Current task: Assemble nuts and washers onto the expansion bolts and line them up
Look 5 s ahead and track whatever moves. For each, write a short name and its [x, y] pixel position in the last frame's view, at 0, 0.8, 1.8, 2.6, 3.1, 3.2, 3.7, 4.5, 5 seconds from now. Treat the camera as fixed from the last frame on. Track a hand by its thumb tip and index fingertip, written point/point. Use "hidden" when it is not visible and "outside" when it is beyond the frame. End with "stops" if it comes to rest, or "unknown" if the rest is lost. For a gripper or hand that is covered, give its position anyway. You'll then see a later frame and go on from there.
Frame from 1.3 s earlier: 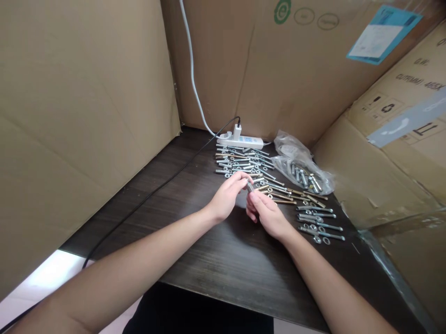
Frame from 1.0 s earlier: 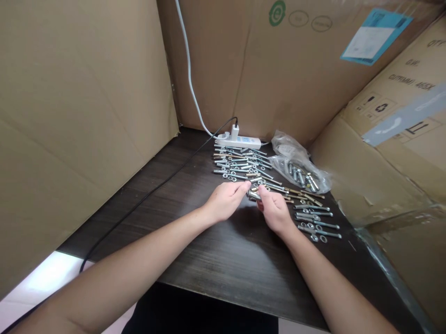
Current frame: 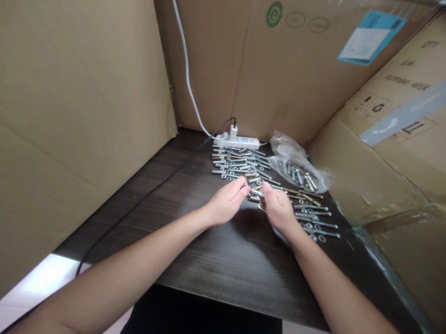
assembled expansion bolt: [256, 192] [310, 181] [314, 180] stops
long brass-colored bolt: [279, 200] [279, 200] [276, 200] [270, 183] [258, 180] [256, 180] [259, 195] [247, 190] [246, 181]
brass-colored expansion sleeve: hidden [256, 200] [254, 201] [250, 182] [250, 180] [251, 181] [261, 198] [247, 195] hidden
left hand: [249, 187]/[244, 197] [244, 196]/[244, 200] [249, 202]/[249, 201] [246, 184]/[245, 185] [245, 181]/[243, 183] [247, 183]/[245, 184] [258, 200]/[256, 199] [245, 183]/[241, 188] [244, 179]/[246, 183]
right hand: [263, 184]/[268, 205] [316, 175]/[311, 183] [280, 203]/[277, 202] [270, 195]/[266, 191] [264, 188]/[258, 184] [264, 186]/[258, 185] [269, 180]/[257, 190] [275, 195]/[272, 198] [271, 208]/[267, 205]

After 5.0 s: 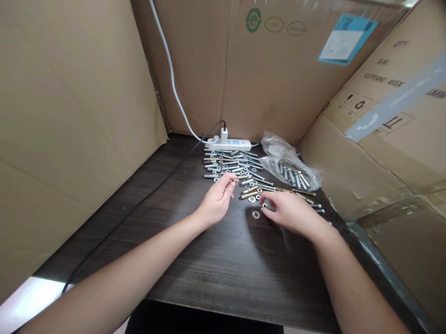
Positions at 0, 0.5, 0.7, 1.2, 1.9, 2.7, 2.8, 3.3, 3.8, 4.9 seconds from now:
long brass-colored bolt: [234, 186] [235, 186] [236, 188] [237, 191] [238, 192] [242, 195] stops
flat metal washer: [256, 214] [255, 214] [254, 214] [254, 213] [255, 213] [248, 196] [246, 195] [246, 196] hidden hidden
left hand: [235, 183]/[238, 187] [237, 188]/[238, 193] [237, 189]/[237, 193] [238, 191]/[239, 196] [238, 193]/[239, 198] [241, 196]/[241, 201] [242, 197]/[242, 203] [244, 198]/[245, 202] [244, 194]/[246, 200] [242, 198]/[244, 203]
right hand: [265, 210]/[261, 208] [259, 215]/[256, 214] [259, 214]/[255, 214] [261, 216]/[257, 216] [261, 218]/[256, 213] [251, 199]/[250, 201] [249, 199]/[248, 202] [251, 196]/[250, 202] [253, 221]/[250, 218] [258, 219]/[252, 220]

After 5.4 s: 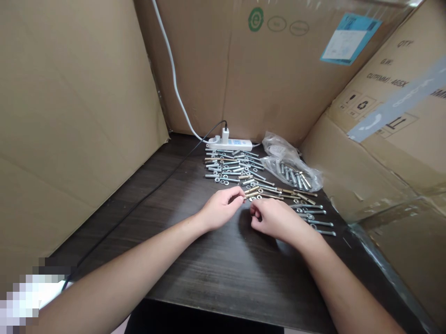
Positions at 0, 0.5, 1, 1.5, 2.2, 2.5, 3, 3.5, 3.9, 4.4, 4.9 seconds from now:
small spring washer: [253, 215] [247, 196] [244, 197] [245, 195] hidden hidden hidden hidden hidden hidden hidden
metal hex nut: hidden [265, 206] [265, 206] [265, 206] [265, 206] [263, 206] [255, 198] [246, 199] stops
right hand: [257, 218]/[254, 218] [252, 199]/[249, 199] [249, 201]/[244, 199] [252, 201]/[245, 198] [262, 207]/[258, 204] [266, 209]/[261, 207] [258, 202]/[254, 199] [249, 205]/[244, 200] [247, 202]/[244, 196] [249, 202]/[243, 196] [248, 200]/[251, 209]

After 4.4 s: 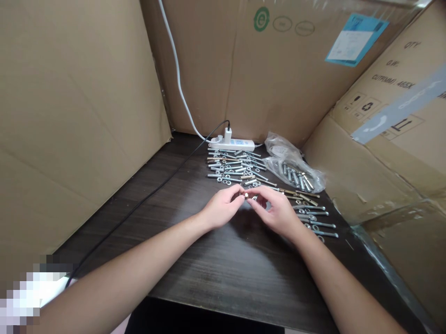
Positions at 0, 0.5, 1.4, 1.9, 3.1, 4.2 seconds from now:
left hand: [245, 197]/[246, 201] [249, 205]/[249, 207] stops
right hand: [251, 202]/[246, 196] [251, 200]/[253, 209] [251, 203]/[254, 209] [250, 204]/[255, 212] stops

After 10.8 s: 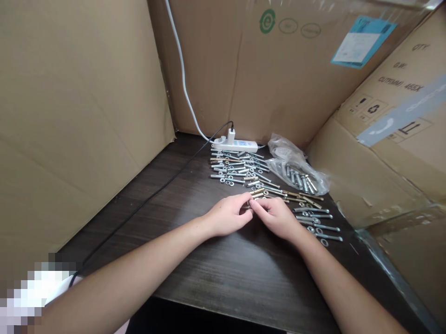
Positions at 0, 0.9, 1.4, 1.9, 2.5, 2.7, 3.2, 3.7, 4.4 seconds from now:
right hand: [251, 204]/[260, 219] [251, 205]/[257, 213] [251, 204]/[257, 214] [251, 203]/[254, 212] [251, 201]/[258, 216] [251, 203]/[255, 212] [251, 203]/[257, 212] [252, 206]/[254, 209] [251, 206]/[258, 215]

